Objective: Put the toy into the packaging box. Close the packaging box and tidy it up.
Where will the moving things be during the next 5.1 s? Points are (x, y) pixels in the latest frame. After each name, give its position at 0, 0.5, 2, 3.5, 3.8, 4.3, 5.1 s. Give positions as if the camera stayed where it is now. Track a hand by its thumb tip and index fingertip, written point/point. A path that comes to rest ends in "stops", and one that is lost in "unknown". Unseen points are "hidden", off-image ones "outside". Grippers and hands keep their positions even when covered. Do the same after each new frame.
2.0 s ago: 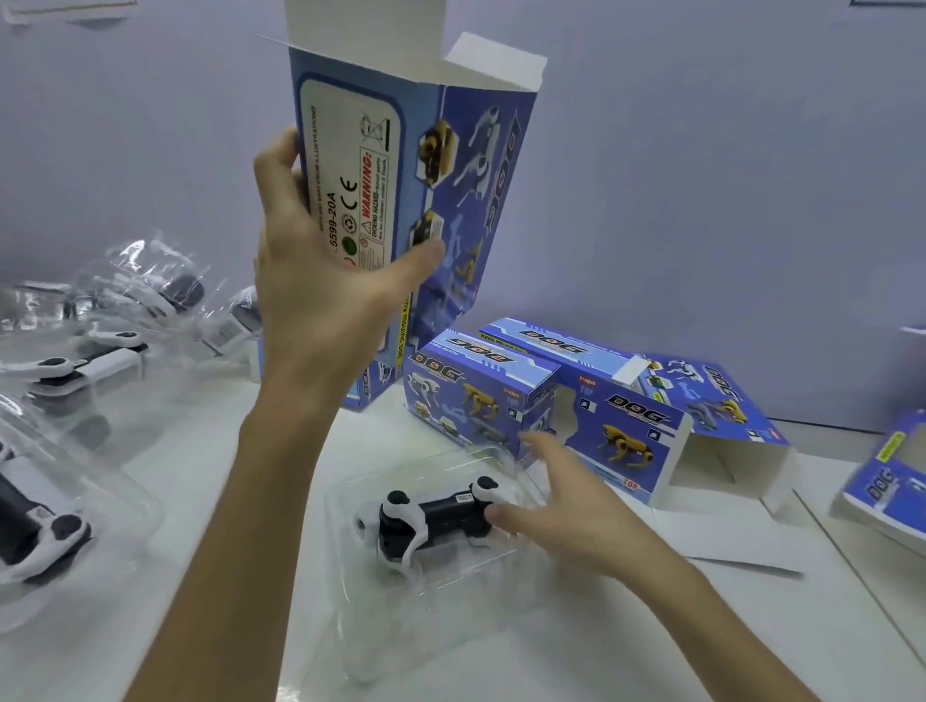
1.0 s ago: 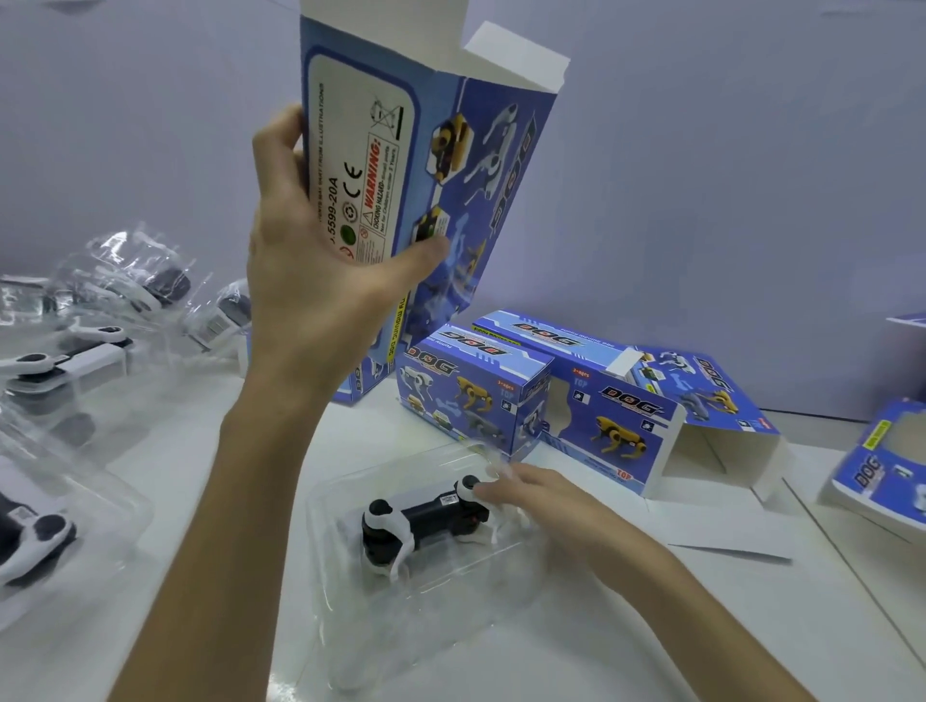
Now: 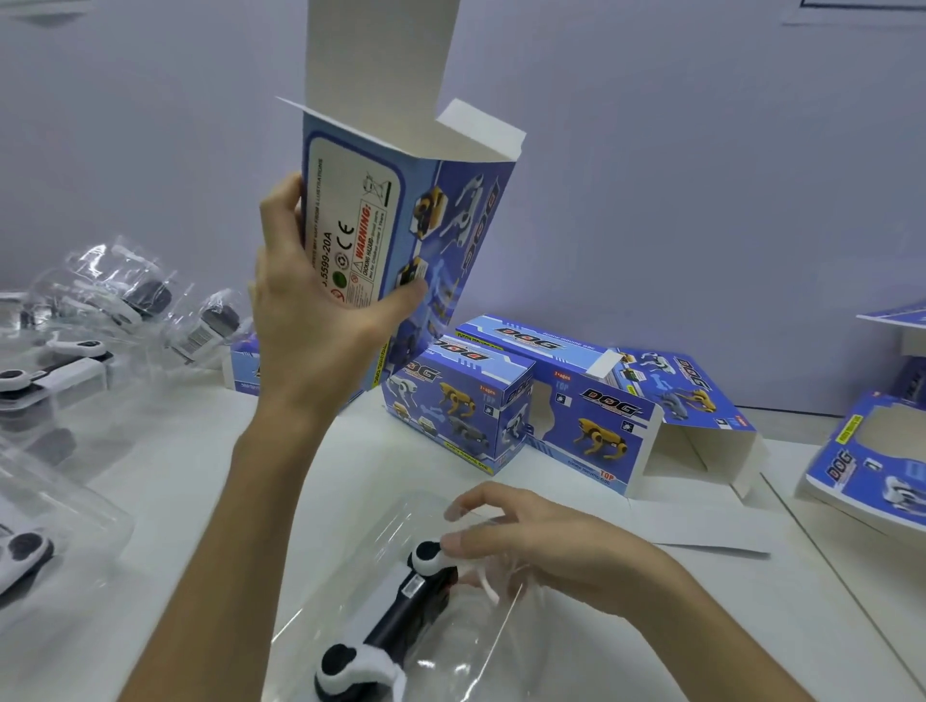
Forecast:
blue DOG toy box: (398, 246) (408, 221) (420, 235) (554, 316) (587, 488) (626, 520) (632, 506)
robot dog in clear tray: (398, 622) (434, 596) (680, 295) (552, 201) (562, 379) (594, 414) (602, 394)
left hand: (425, 275)/(324, 184) (419, 276)/(314, 168) (404, 310)/(387, 210) (530, 341)/(476, 237) (566, 495)/(541, 408) (597, 533)/(591, 466) (553, 396)/(561, 375)
right hand: (437, 548)/(438, 518) (470, 557)/(437, 489) (770, 270)/(715, 263) (833, 264)/(794, 249) (896, 262)/(865, 246) (647, 366)/(593, 278) (632, 482)/(558, 377)

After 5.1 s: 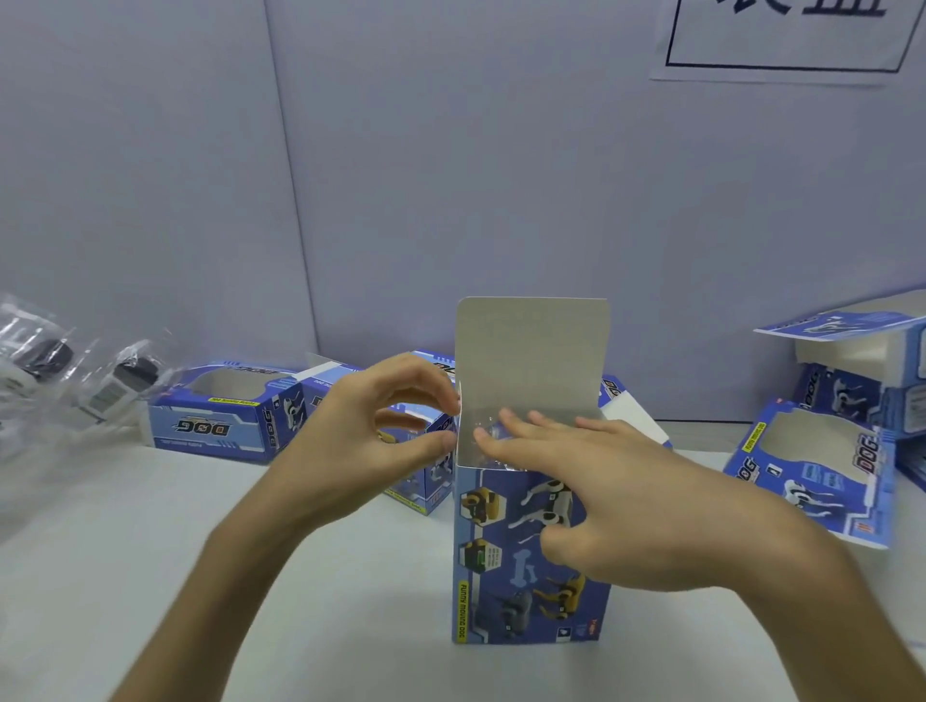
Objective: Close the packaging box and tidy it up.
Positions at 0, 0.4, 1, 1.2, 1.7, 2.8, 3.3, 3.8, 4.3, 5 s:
blue DOG toy box: (530, 543) (531, 545) (563, 544) (563, 545) (561, 553) (568, 534) (566, 532) (570, 524) (598, 523) (643, 519)
robot dog in clear tray: (499, 431) (507, 458) (538, 447) (544, 448) (537, 440) (547, 447) (547, 441) (552, 443) (583, 460) (630, 483)
left hand: (455, 436)/(459, 415) (476, 429)/(489, 432) (589, 482)/(548, 444) (585, 482)/(552, 450) (582, 513)/(549, 490) (637, 555)/(614, 434) (632, 556)/(622, 423) (625, 538)/(631, 424) (653, 563)/(656, 451) (668, 638)/(647, 524)
right hand: (530, 518)/(457, 417) (525, 509)/(449, 423) (601, 444)/(594, 386) (608, 436)/(580, 356) (580, 449)/(524, 393) (581, 351)/(572, 295) (575, 344)/(580, 352) (585, 319)/(567, 306) (617, 317)/(592, 327) (628, 328)/(622, 336)

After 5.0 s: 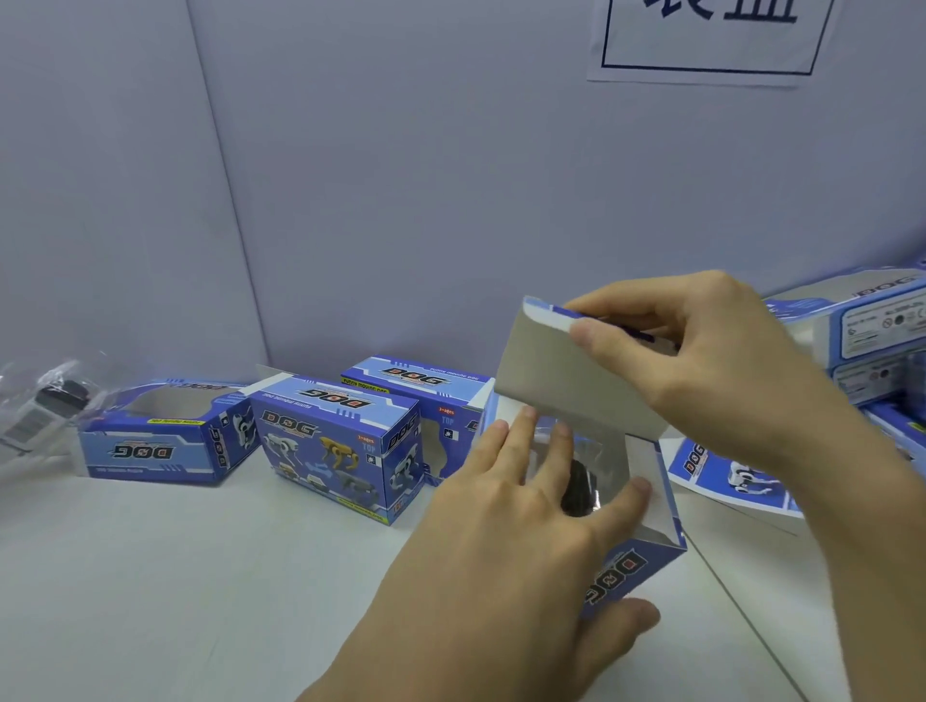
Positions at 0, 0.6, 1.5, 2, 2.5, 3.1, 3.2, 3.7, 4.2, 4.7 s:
blue DOG toy box: (593, 514) (588, 517) (520, 521) (519, 527) (511, 540) (504, 524) (503, 523) (506, 505) (486, 501) (475, 499)
left hand: (622, 630)/(600, 517) (618, 561)/(618, 495) (571, 561)/(551, 426) unknown
right hand: (569, 325)/(563, 333) (588, 351)/(537, 339) (516, 448)/(465, 419) (519, 448)/(468, 433) (510, 450)/(459, 451) (532, 446)/(508, 381) (530, 441)/(508, 382) (552, 401)/(546, 393) (552, 406)/(533, 395) (538, 439)/(527, 419)

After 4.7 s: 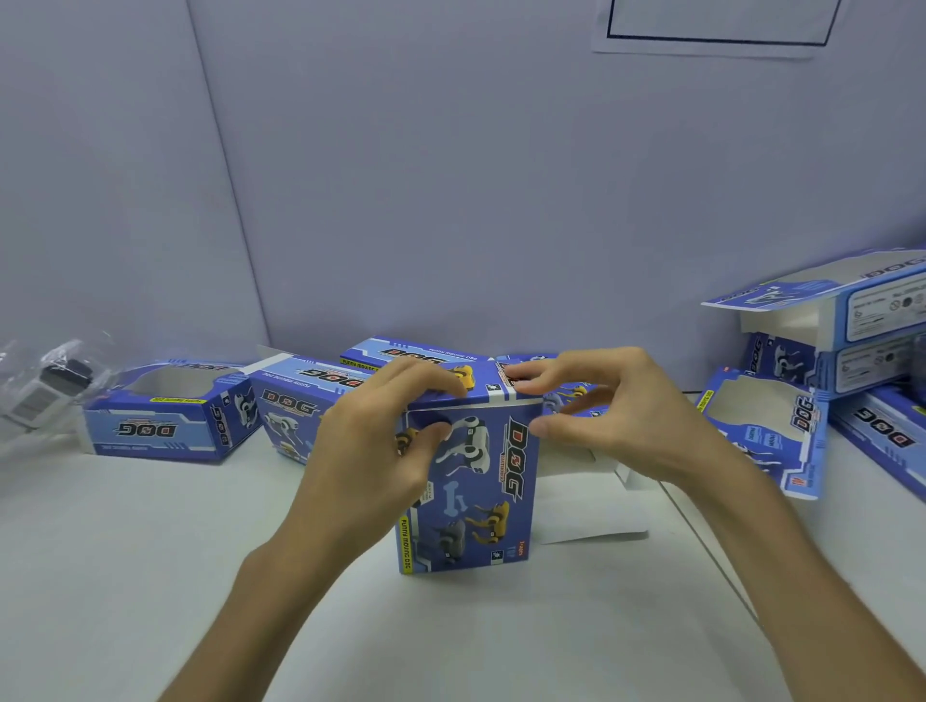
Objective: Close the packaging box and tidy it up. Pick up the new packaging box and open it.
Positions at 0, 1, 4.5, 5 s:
blue DOG toy box: (764, 427) (764, 427) (775, 442) (830, 367)
left hand: (445, 421)/(461, 393) (439, 414)/(440, 397) (494, 459)/(509, 387) (579, 571)/(531, 310)
right hand: (534, 416)/(523, 397) (517, 386)/(531, 386) (729, 407)/(706, 397) (843, 199)/(843, 183)

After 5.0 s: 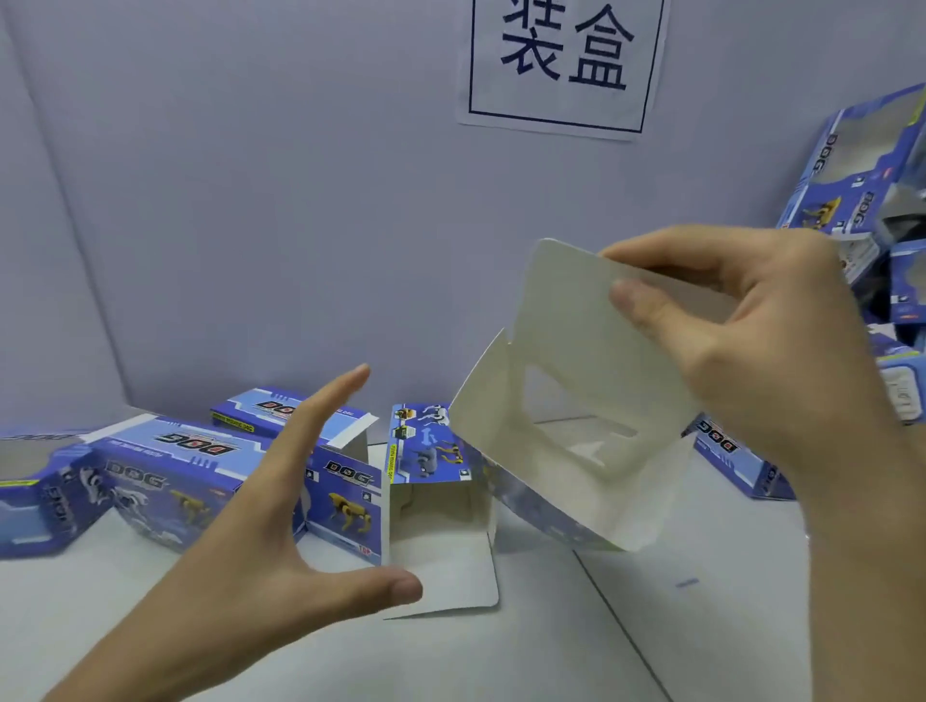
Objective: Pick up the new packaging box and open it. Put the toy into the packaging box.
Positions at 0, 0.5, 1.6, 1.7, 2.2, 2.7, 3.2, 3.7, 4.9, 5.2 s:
blue DOG toy box: (579, 427) (401, 568) (380, 574) (377, 535) (331, 565) (299, 580) (305, 571) (284, 574) (257, 519) (243, 491)
left hand: (417, 630)/(374, 375) (401, 591)/(398, 408) (381, 613)/(380, 422) (382, 565)/(350, 402) (350, 560)/(331, 429) (263, 435)/(265, 424) (235, 454)/(255, 449) (211, 446)/(252, 478) unknown
right hand: (608, 279)/(597, 271) (508, 386)/(529, 318) (514, 301)/(516, 267) (513, 307)/(522, 276) (452, 405)/(441, 425) (411, 401)/(393, 389) (406, 431)/(383, 425) (405, 433)/(372, 445) unknown

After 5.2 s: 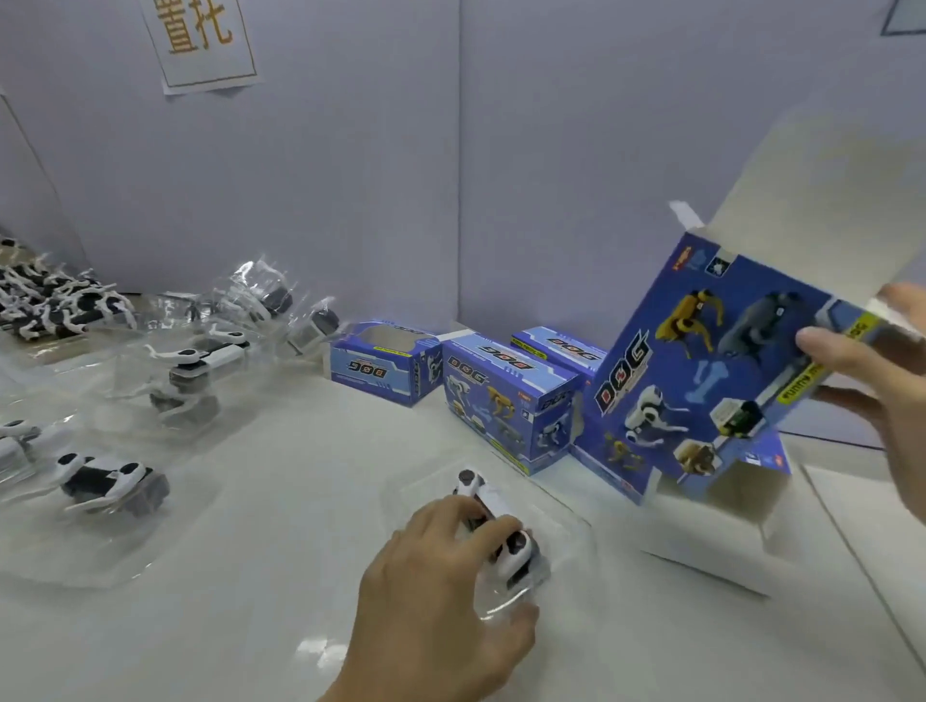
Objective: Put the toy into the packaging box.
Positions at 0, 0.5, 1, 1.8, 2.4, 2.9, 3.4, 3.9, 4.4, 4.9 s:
blue DOG toy box: (723, 362) (664, 384) (504, 419) (426, 394) (439, 386) (462, 399) (472, 402) (389, 377) (397, 378) (410, 377)
robot dog in clear tray: (495, 528) (780, 629) (780, 629) (580, 548) (668, 421) (623, 447) (624, 471) (586, 549) (517, 573) (574, 587)
left hand: (554, 654)/(544, 565) (629, 489)/(556, 365) (508, 457)/(440, 402) (434, 441)/(385, 381) (446, 441)/(404, 377) (462, 464)/(434, 387) (442, 455)/(439, 390) (384, 424)/(345, 372) (397, 418)/(351, 367) (406, 426)/(362, 366)
right hand: (848, 338)/(832, 282) (728, 363)/(795, 249) (758, 549)/(748, 530) (577, 626)/(549, 515) (698, 504)/(645, 381) (620, 509)/(590, 405) (613, 517)/(575, 408) (598, 609)/(556, 517) (559, 526)/(536, 489) (584, 513)/(583, 492)

